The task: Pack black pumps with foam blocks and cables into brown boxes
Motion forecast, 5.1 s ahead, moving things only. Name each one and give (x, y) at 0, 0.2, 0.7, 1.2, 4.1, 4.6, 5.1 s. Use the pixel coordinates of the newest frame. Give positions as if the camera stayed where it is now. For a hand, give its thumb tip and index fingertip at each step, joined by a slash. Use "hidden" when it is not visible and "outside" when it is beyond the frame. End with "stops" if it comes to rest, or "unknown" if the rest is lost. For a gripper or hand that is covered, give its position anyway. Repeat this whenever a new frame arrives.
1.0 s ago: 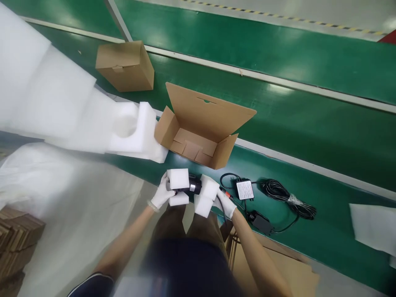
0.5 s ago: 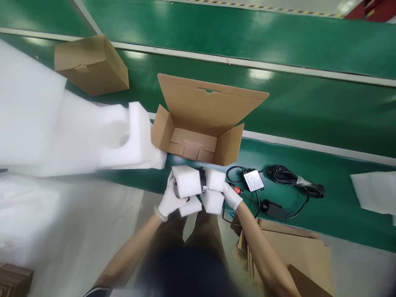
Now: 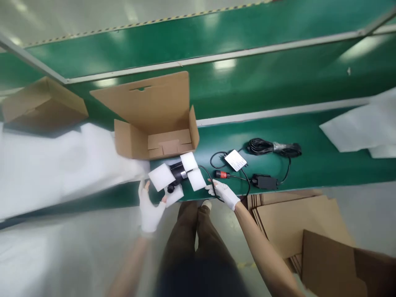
black pump with white foam blocks: (177, 176) (181, 176) (185, 175) (183, 175) hidden hidden (185, 153)
open brown cardboard box: (158, 128) (158, 128) (158, 128) (158, 128) hidden hidden (186, 144)
coiled black cable with adapters and red connector: (266, 157) (268, 158) (278, 157) (272, 155) (276, 148) (276, 148) (273, 146)
left hand: (170, 194)/(156, 176) (203, 194)/(195, 165) (203, 177)/(192, 159) (204, 176)/(191, 159) unknown
right hand: (213, 180)/(207, 178) (215, 189)/(207, 188) (204, 191)/(198, 194) (184, 184)/(181, 185) unknown

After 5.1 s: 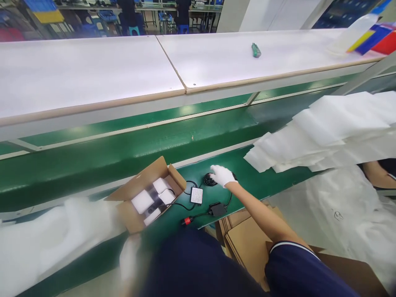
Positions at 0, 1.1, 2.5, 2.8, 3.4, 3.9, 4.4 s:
coiled black cable with adapters and red connector: (217, 179) (209, 225) (178, 180) (179, 181) (179, 190) (185, 194) (188, 187)
left hand: (134, 241)/(139, 237) (200, 262)/(199, 241) (166, 180)/(169, 173) unknown
right hand: (210, 178)/(209, 173) (225, 247)/(221, 244) (163, 174)/(164, 167) (165, 177)/(165, 169) (178, 198)/(179, 192) (192, 210)/(191, 199) (186, 190)/(189, 182)

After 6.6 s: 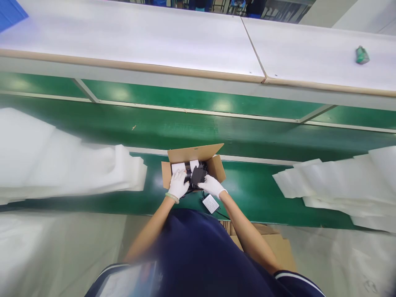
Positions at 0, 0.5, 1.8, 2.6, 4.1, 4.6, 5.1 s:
left hand: (188, 183)/(188, 172) (202, 183)/(201, 177) (194, 182)/(189, 168) (196, 179)/(196, 172) (177, 163)/(187, 165) (178, 162)/(187, 163) (193, 199)/(185, 181)
right hand: (206, 184)/(205, 182) (209, 216)/(213, 200) (212, 190)/(213, 170) (208, 183)/(215, 166) unknown

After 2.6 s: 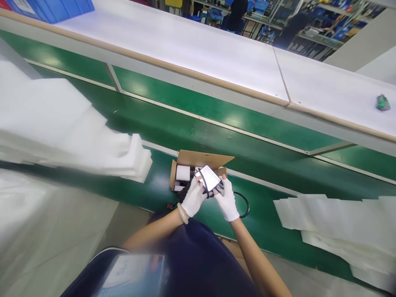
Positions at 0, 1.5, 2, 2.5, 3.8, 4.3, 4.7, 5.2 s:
coiled black cable with adapters and red connector: (209, 181) (202, 181) (200, 177) (200, 176) (208, 176) (209, 176) (218, 180) (216, 178)
left hand: (202, 181)/(203, 176) (184, 164)/(192, 168) (185, 163)/(193, 165) (192, 201)/(188, 182) (197, 176)/(192, 166) (201, 180)/(190, 168) (205, 174)/(202, 174) (205, 191)/(204, 181)

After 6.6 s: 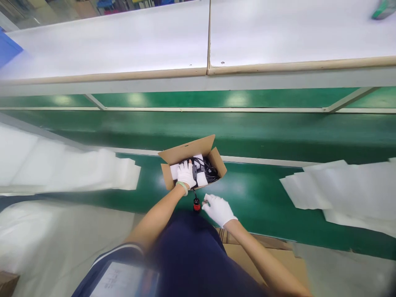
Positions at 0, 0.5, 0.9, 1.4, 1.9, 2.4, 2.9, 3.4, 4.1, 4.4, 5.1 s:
coiled black cable with adapters and red connector: (205, 170) (204, 177) (192, 183) (187, 179) (179, 179) (174, 179) (183, 174) (184, 172) (189, 166) (195, 165) (191, 174)
left hand: (193, 179)/(189, 160) (194, 180)/(190, 160) (180, 177)/(183, 171) (180, 193)/(184, 191) (180, 195)/(183, 192) (180, 194)/(184, 191) (190, 184)/(192, 175) (194, 182)/(190, 173) (198, 176)/(199, 162) unknown
right hand: (202, 202)/(203, 199) (185, 205)/(189, 200) (187, 194)/(190, 201) (185, 184)/(187, 183) (188, 189)/(190, 181) (193, 171)/(191, 162) (190, 171)/(193, 164) (197, 175)/(201, 163) (198, 177)/(198, 162) (200, 177)/(200, 167) (191, 184)/(184, 179)

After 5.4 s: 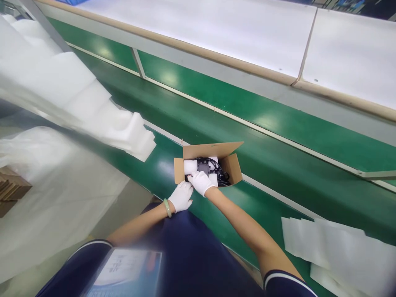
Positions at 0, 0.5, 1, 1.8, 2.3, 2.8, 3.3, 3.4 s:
coiled black cable with adapters and red connector: (215, 172) (214, 172) (218, 168) (228, 172) stops
left hand: (193, 201)/(194, 189) (175, 184)/(176, 178) (202, 181)/(203, 167) (213, 175)/(215, 161) (211, 174)/(214, 167) (210, 175)/(210, 171) (208, 173)/(207, 172) (208, 173)/(207, 172)
right hand: (193, 180)/(191, 180) (192, 181)/(191, 182) (206, 176)/(209, 165) (227, 171)/(228, 162) (220, 169)/(216, 167) (214, 163)/(211, 160) (213, 168)/(213, 160) (213, 166)/(212, 159)

